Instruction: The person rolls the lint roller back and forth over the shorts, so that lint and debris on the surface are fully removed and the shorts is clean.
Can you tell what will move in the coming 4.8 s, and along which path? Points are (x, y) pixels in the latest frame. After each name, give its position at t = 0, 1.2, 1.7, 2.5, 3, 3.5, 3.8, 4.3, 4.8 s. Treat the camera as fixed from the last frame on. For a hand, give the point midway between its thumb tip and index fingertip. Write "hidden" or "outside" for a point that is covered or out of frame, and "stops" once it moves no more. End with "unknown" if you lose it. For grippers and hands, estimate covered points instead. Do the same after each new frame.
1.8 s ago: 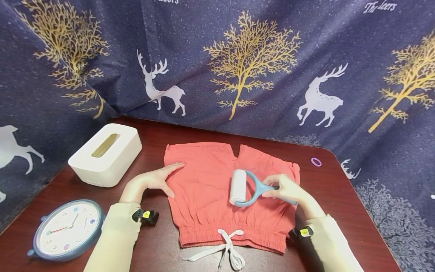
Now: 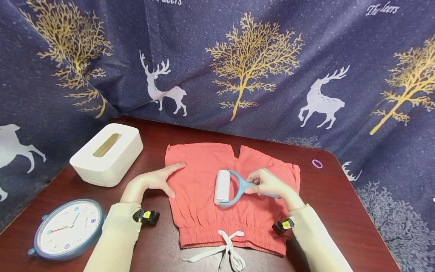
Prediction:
blue lint roller with white roll: (242, 187) (227, 183) (226, 182) (219, 181) (213, 180) (203, 180) (202, 179) (201, 179) (203, 186)
right hand: (245, 192) (231, 188) (228, 185) (222, 185) (217, 184) (207, 184) (206, 184) (205, 184) (207, 192)

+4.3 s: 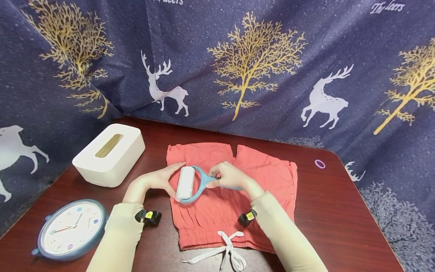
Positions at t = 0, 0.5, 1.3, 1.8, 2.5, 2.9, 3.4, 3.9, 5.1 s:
blue lint roller with white roll: (203, 180) (205, 187) (209, 200) (212, 202) (221, 203) (230, 204) (241, 206) (247, 208) (269, 213)
right hand: (206, 185) (209, 192) (213, 206) (216, 207) (226, 209) (234, 210) (245, 212) (251, 213) (272, 218)

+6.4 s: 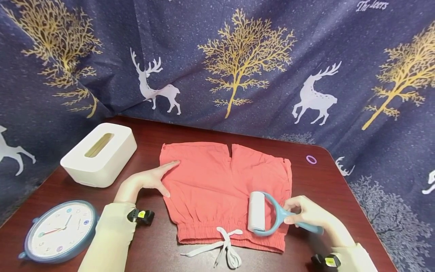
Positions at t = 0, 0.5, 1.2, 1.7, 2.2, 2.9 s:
blue lint roller with white roll: (280, 216) (294, 220) (302, 223) (305, 218) (306, 194) (323, 185)
right hand: (285, 221) (299, 226) (307, 228) (309, 223) (309, 198) (325, 187)

